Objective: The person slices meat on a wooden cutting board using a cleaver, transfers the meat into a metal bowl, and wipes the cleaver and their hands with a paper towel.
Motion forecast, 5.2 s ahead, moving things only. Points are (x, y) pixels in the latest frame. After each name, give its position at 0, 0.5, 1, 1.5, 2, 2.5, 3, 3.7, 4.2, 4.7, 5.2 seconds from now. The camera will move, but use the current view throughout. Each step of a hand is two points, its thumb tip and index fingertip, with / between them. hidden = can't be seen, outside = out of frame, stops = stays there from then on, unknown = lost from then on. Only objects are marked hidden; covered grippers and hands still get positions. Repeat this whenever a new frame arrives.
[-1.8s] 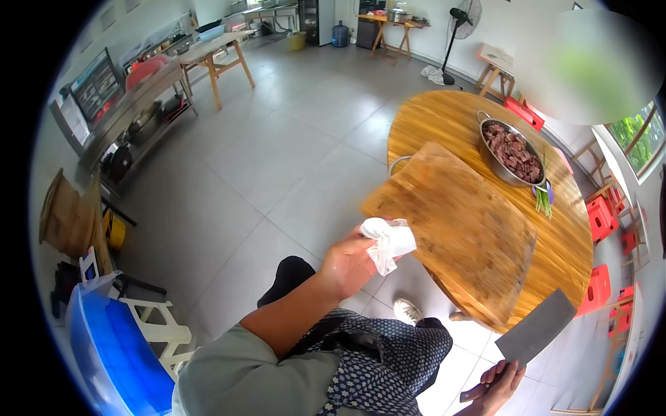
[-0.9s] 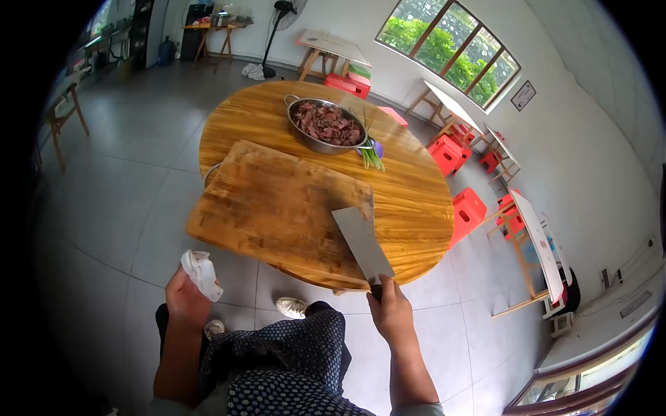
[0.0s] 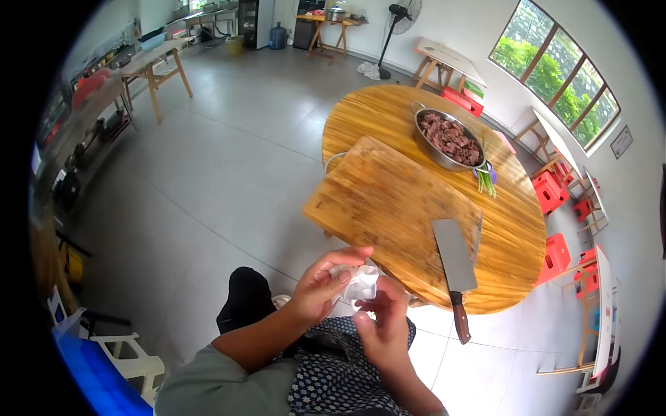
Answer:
crumpled white paper towel: (358, 283) (365, 272) (350, 275) (401, 268) (344, 277) (374, 281) (354, 284) (367, 284) (353, 265) (351, 288) (326, 293)
left hand: (340, 270)/(364, 258) (304, 237)/(369, 222) (298, 206)/(342, 188) (300, 199)/(352, 181) (309, 219)/(359, 195) (306, 221)/(361, 198) (314, 236)/(363, 195) (341, 274)/(353, 200) (311, 243)/(365, 218) (327, 236)/(353, 208) (307, 208)/(346, 207)
right hand: (351, 314)/(376, 283) (364, 279)/(371, 266) (353, 277)/(355, 266) (405, 271)/(415, 257) (352, 280)/(350, 271) (378, 291)/(393, 273) (349, 295)/(359, 283) (374, 284)/(373, 272) (353, 274)/(357, 263) (347, 294)/(351, 280) (338, 307)/(328, 298)

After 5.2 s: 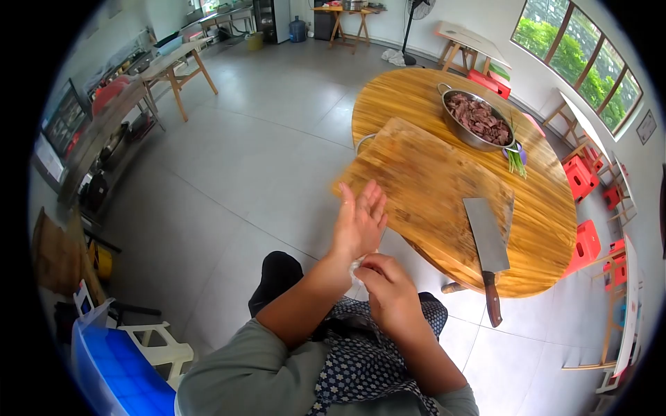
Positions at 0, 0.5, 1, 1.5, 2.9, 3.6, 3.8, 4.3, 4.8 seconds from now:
crumpled white paper towel: (357, 268) (385, 285) (389, 266) (368, 276) (387, 264) (415, 257) (415, 244) (372, 253) (398, 226)
left hand: (338, 184)/(377, 185) (323, 183)/(373, 178) (336, 188)/(386, 176) (321, 205)/(369, 159) (366, 249)/(410, 201) (334, 226)/(376, 196) (323, 217)/(396, 204) (329, 217)/(387, 202) (340, 242)/(401, 223)
right hand: (369, 283)/(359, 272) (372, 292)/(366, 282) (393, 274)/(407, 255) (365, 287)/(372, 275) (385, 275)/(390, 255) (422, 271)/(430, 248) (415, 259)/(427, 242) (373, 278)/(367, 263) (397, 235)/(401, 219)

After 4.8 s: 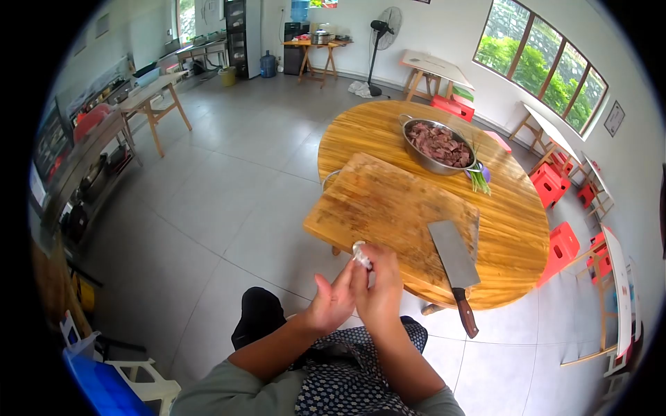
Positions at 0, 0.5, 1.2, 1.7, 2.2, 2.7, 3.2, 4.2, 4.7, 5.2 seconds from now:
crumpled white paper towel: (361, 255) (394, 263) (361, 278) (357, 269) (387, 265) (335, 284) (356, 274) (366, 276) (350, 277) (199, 250)
left hand: (308, 272)/(365, 252) (293, 257)/(360, 248) (289, 261)/(346, 238) (293, 257)/(357, 251) (297, 256)/(367, 253) (347, 290)/(346, 234) (286, 265)/(319, 235) (355, 293)/(360, 260) (349, 293)/(352, 266) (192, 254)/(194, 250)
right hand: (361, 263)/(363, 248) (398, 271)/(407, 257) (365, 288)/(366, 273) (365, 279)/(366, 274) (384, 284)/(392, 274) (347, 299)/(347, 286) (366, 285)/(372, 272) (377, 284)/(380, 274) (370, 280)/(364, 276) (347, 304)/(341, 302)

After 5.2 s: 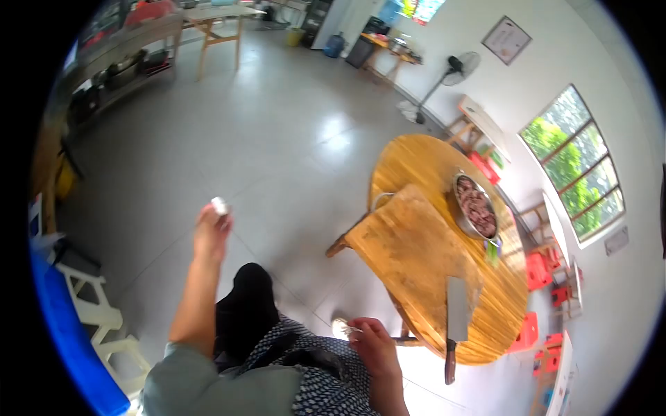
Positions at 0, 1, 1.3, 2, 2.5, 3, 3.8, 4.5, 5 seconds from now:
cleaver with wooden handle: (456, 317) (456, 317) (457, 319) (449, 318) (534, 289) (473, 267) (318, 212) (419, 268) (424, 278)
crumpled white paper towel: (220, 206) (244, 219) (270, 221) (217, 203) hidden hidden hidden (184, 227) (215, 226)
left hand: (211, 207)/(213, 204) (244, 215)/(245, 214) (270, 216)/(268, 214) (219, 197)/(219, 199) (189, 267)/(184, 268) (183, 325)/(177, 322) (171, 362)/(160, 363) (183, 222)/(185, 223) (214, 230)/(213, 222)
right hand: (365, 325)/(357, 320) (368, 331)/(364, 325) (459, 355)/(471, 348) (437, 354)/(450, 353) (495, 337)/(495, 334) (429, 286)/(415, 284) (306, 269)/(317, 257) (383, 305)/(388, 303) (406, 305)/(402, 305)

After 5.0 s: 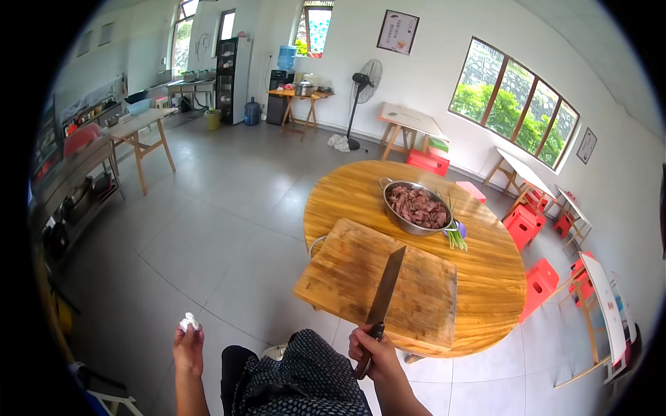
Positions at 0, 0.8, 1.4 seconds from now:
left hand: (189, 326)/(187, 319) (178, 328)/(178, 324) (175, 327)/(178, 322)

